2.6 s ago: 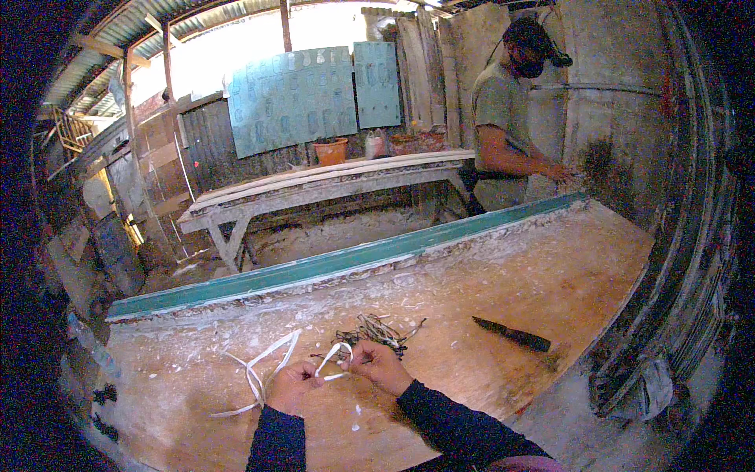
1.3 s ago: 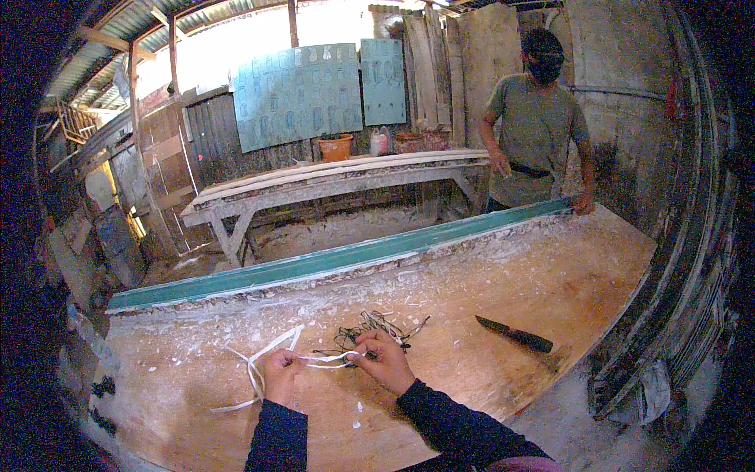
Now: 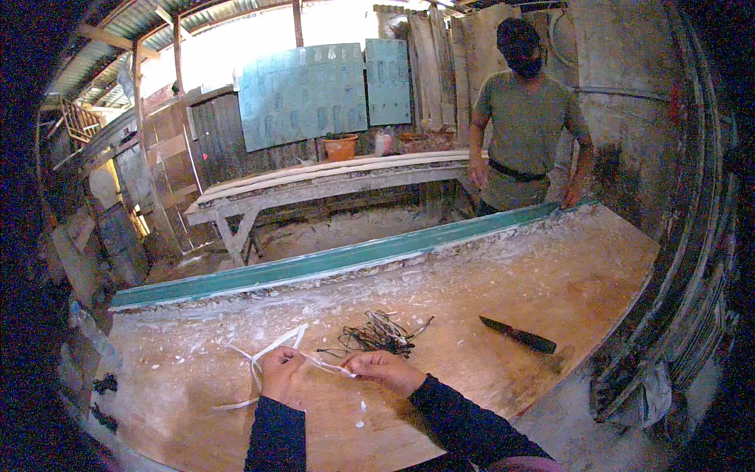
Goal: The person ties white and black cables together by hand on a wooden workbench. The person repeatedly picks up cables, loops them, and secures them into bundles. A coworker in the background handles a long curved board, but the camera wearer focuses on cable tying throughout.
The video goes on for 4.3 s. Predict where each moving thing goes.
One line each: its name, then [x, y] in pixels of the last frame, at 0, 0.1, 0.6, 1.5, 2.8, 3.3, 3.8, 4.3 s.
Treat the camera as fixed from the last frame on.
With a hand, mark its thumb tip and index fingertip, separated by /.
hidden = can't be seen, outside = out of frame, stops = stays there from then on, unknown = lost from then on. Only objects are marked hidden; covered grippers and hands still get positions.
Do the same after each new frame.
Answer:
thin white plastic tie strip: [324, 366] [324, 372] [336, 364] [343, 352] [334, 380] [340, 350] [355, 360] [328, 368]
left hand: [302, 359]/[302, 359] [300, 358]/[299, 359] [319, 365]/[317, 364] [321, 363]/[316, 365] [318, 364]/[316, 362] [338, 377]/[336, 375] [344, 383]/[341, 383] [307, 352]/[302, 355]
right hand: [354, 365]/[345, 371] [349, 380]/[336, 383] [352, 381]/[352, 377] [369, 345]/[368, 339] [347, 403]/[346, 399] [362, 352]/[365, 350] [374, 340]/[368, 331] [353, 378]/[348, 379]

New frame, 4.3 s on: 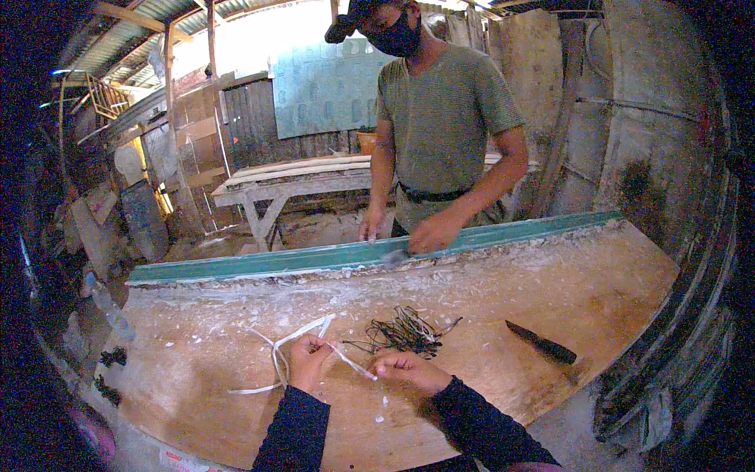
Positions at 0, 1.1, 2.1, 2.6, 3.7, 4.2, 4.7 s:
thin white plastic tie strip: [353, 363] [366, 367] [386, 368] [395, 358] [362, 383] [368, 372] [381, 371]
left hand: [332, 346]/[327, 348] [348, 361]/[346, 360] [379, 387]/[376, 385] [387, 385]/[380, 384] [354, 356]/[355, 354] [352, 352]/[352, 351] [366, 366]/[368, 362]
right hand: [379, 376]/[373, 376] [379, 388]/[381, 383] [395, 347]/[406, 347] [402, 337]/[406, 327] [380, 408]/[367, 403] [383, 404]/[380, 398] [379, 381]/[387, 376]

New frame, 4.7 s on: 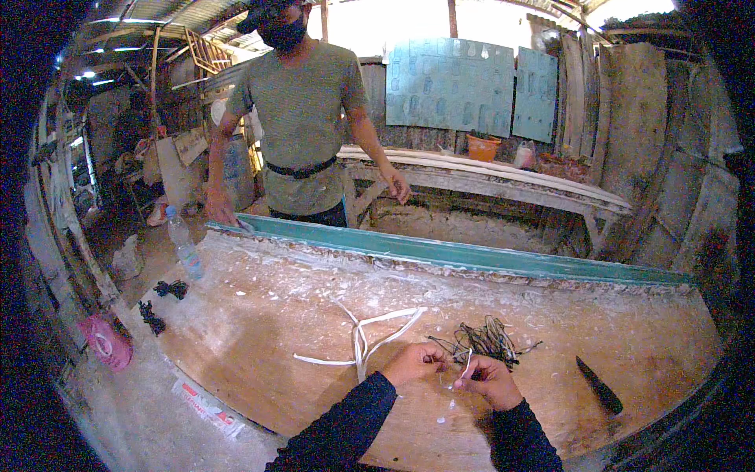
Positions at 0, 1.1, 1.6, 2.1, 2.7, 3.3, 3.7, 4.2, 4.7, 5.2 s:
thin white plastic tie strip: [458, 374] [479, 376] [463, 348] [422, 351] [492, 339] [493, 342] [493, 340] hidden hidden hidden
wide white plastic tie strip: [366, 322] [366, 322] [366, 322] [366, 322] [366, 322] [359, 317] [282, 265] [412, 319] [451, 354] [454, 358]
left hand: [442, 365]/[445, 362] [464, 407]/[458, 403] [439, 357]/[441, 356] [398, 330]/[394, 327] [374, 340]/[373, 325] [350, 333]/[346, 326] [292, 292]/[286, 288] [411, 334]/[413, 338] [455, 379]/[448, 382] [448, 361]/[447, 363]
right hand: [457, 383]/[466, 380] [489, 349]/[491, 345] [492, 346]/[497, 343] [443, 378]/[449, 377] [498, 345]/[501, 344] [493, 350]/[497, 345] [489, 348]/[492, 343] [467, 359]/[469, 353] [459, 370]/[456, 370] [461, 372]/[458, 372]

